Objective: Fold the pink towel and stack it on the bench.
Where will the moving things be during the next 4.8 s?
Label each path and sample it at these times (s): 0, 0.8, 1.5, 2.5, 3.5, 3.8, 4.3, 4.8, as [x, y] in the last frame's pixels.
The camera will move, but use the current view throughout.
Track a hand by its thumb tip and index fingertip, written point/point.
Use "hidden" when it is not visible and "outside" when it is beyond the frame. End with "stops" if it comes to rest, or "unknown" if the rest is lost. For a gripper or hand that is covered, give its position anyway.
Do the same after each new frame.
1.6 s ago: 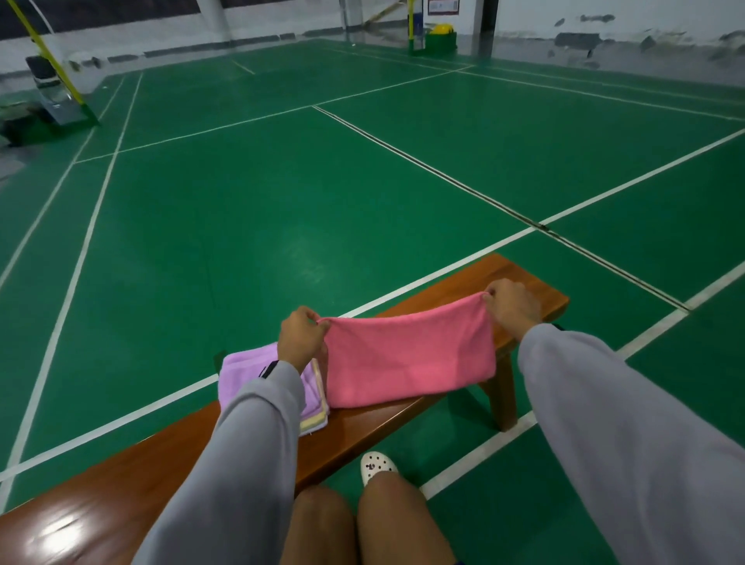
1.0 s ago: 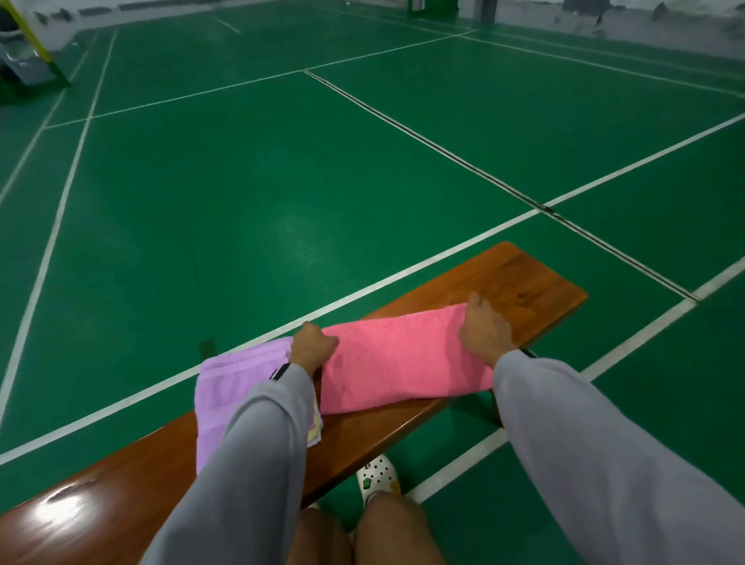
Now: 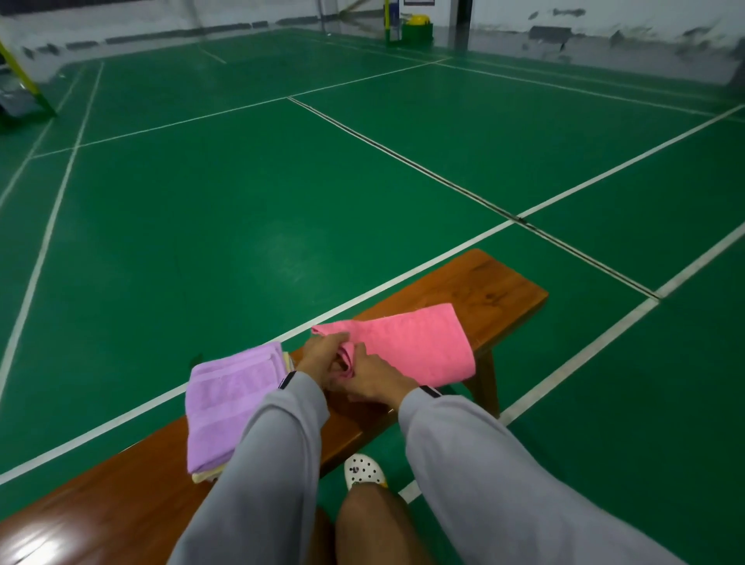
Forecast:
pink towel: [405, 346] [433, 346] [430, 343] [327, 354] [226, 394] [228, 399] [232, 394] [239, 390]
left hand: [351, 339]/[344, 345] [432, 307]/[432, 321] [422, 346]/[404, 350] [287, 338]/[285, 340] [202, 433]/[195, 436] [193, 449]/[191, 446] [220, 389]/[222, 366] [232, 390]/[225, 363]
right hand: [323, 382]/[348, 348] [448, 335]/[455, 344] [452, 348]/[467, 350] [369, 330]/[359, 332] [266, 401]/[271, 400] [276, 410]/[280, 408] [241, 390]/[243, 372] [240, 389]/[243, 358]

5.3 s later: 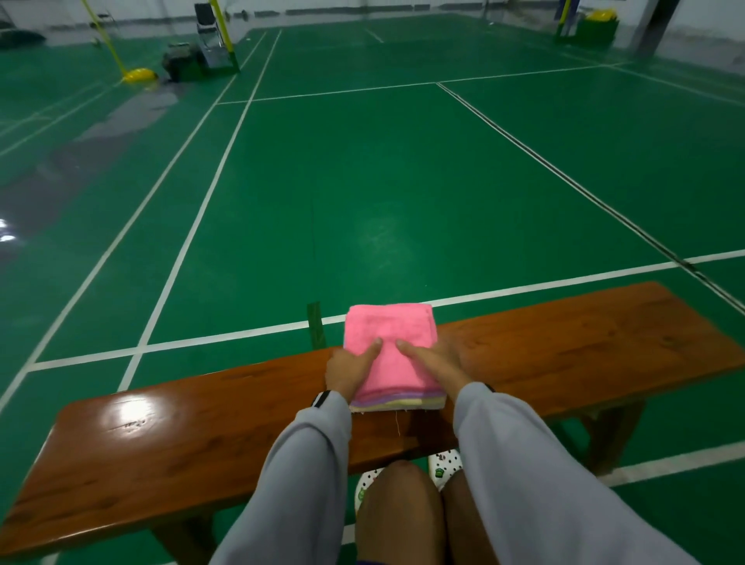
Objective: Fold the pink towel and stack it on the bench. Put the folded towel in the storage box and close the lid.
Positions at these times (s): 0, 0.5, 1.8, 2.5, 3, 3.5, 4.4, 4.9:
pink towel: [391, 346] [401, 328] [374, 191] outside hidden hidden hidden hidden
stack of folded purple, yellow and blue towels: [397, 401] [406, 405] [382, 233] hidden hidden hidden hidden hidden
left hand: [384, 339]/[354, 359] [389, 326]/[385, 337] [357, 184]/[355, 213] outside unknown
right hand: [394, 342]/[418, 352] [411, 327]/[415, 335] [386, 177]/[393, 209] outside unknown

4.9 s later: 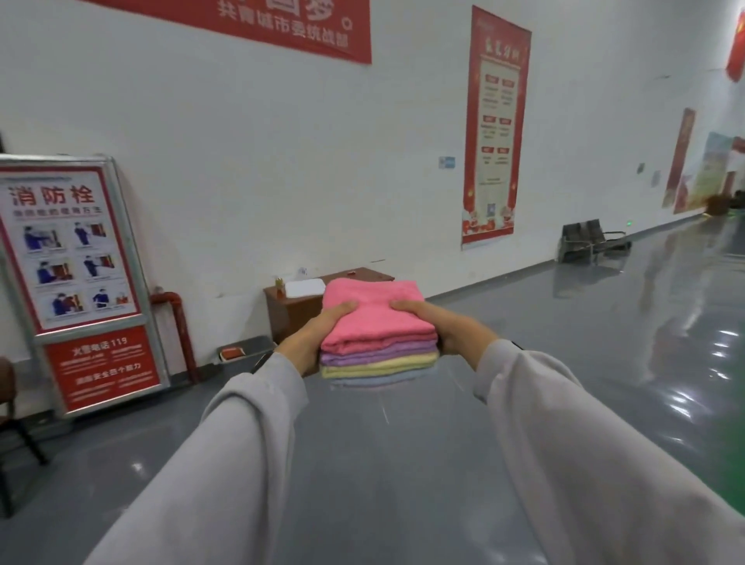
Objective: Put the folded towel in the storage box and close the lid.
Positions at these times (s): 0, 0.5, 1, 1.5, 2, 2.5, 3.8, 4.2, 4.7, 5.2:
pink towel: [375, 311] [316, 260] [290, 244] [263, 239] [251, 235] [248, 239] [250, 325] [256, 346] [257, 349] [257, 353]
stack of folded purple, yellow and blue towels: [380, 365] [317, 292] [292, 266] [265, 256] [252, 247] [251, 250] [254, 337] [261, 357] stops
left hand: [363, 304]/[356, 321] [307, 254]/[306, 267] [284, 241]/[282, 253] [258, 238]/[258, 248] [248, 233]/[248, 242] [245, 238]/[242, 247] [248, 325]/[248, 330] [254, 347]/[254, 351] [254, 352]/[246, 353] [257, 355]/[255, 353]
right hand: [387, 306]/[390, 326] [323, 256]/[331, 272] [293, 241]/[302, 253] [266, 237]/[271, 248] [255, 233]/[259, 242] [250, 237]/[253, 244] [253, 325]/[256, 328] [258, 344]/[261, 349] [255, 352]/[256, 348] [258, 353]/[259, 351]

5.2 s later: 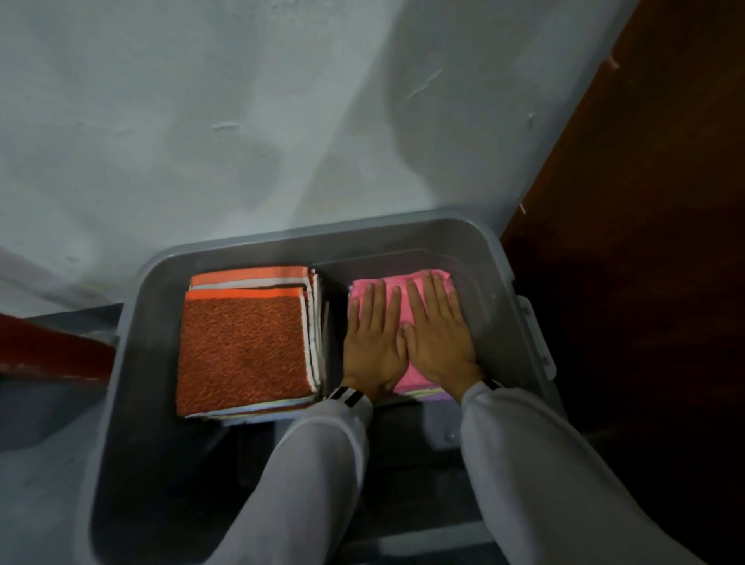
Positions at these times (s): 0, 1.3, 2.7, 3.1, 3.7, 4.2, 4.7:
pink towel: [403, 330] [425, 326] [425, 326] [425, 326] [425, 326] hidden hidden
left hand: [399, 327]/[392, 294] outside unknown
right hand: [405, 321]/[414, 286] outside unknown

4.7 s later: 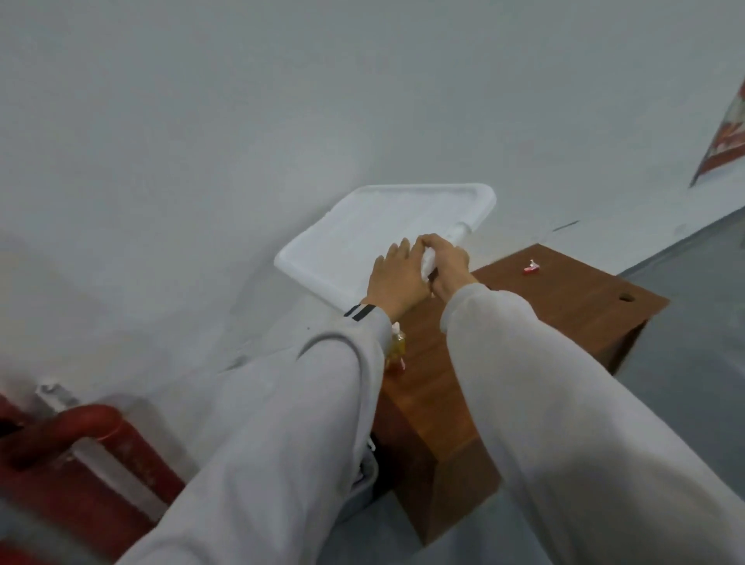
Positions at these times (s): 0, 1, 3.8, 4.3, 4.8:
white plastic storage box lid: [382, 239] [267, 349] [308, 477] stops
left hand: [425, 277]/[421, 242] [348, 343]/[316, 318] [366, 439]/[347, 429] [368, 449]/[354, 435] [365, 448]/[354, 431]
right hand: [418, 242]/[420, 248] [315, 317]/[319, 323] unknown

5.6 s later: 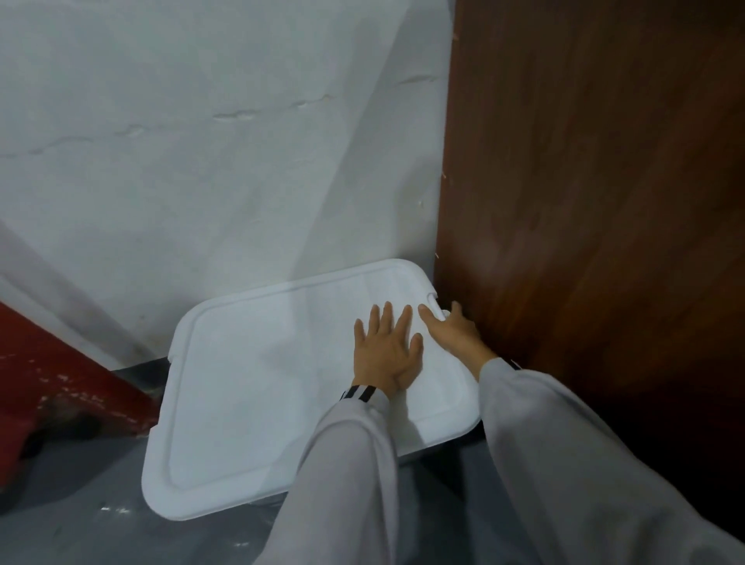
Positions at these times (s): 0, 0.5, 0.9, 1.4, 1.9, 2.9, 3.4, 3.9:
white plastic storage box lid: [306, 384] [305, 386] [303, 387] [307, 389] [307, 389] [322, 385] stops
left hand: [419, 332]/[405, 304] [425, 333]/[405, 304] [426, 333]/[406, 304] [386, 344]/[380, 318] [244, 377]/[232, 351] [171, 384]/[166, 395] [176, 399]/[165, 388] [180, 398]/[164, 384]
right hand: [421, 305]/[447, 308] [427, 306]/[445, 303] [429, 306]/[439, 314] [404, 326]/[405, 295] [262, 368]/[270, 336] [183, 395]/[180, 360] [186, 393]/[188, 354] [183, 400]/[182, 359]

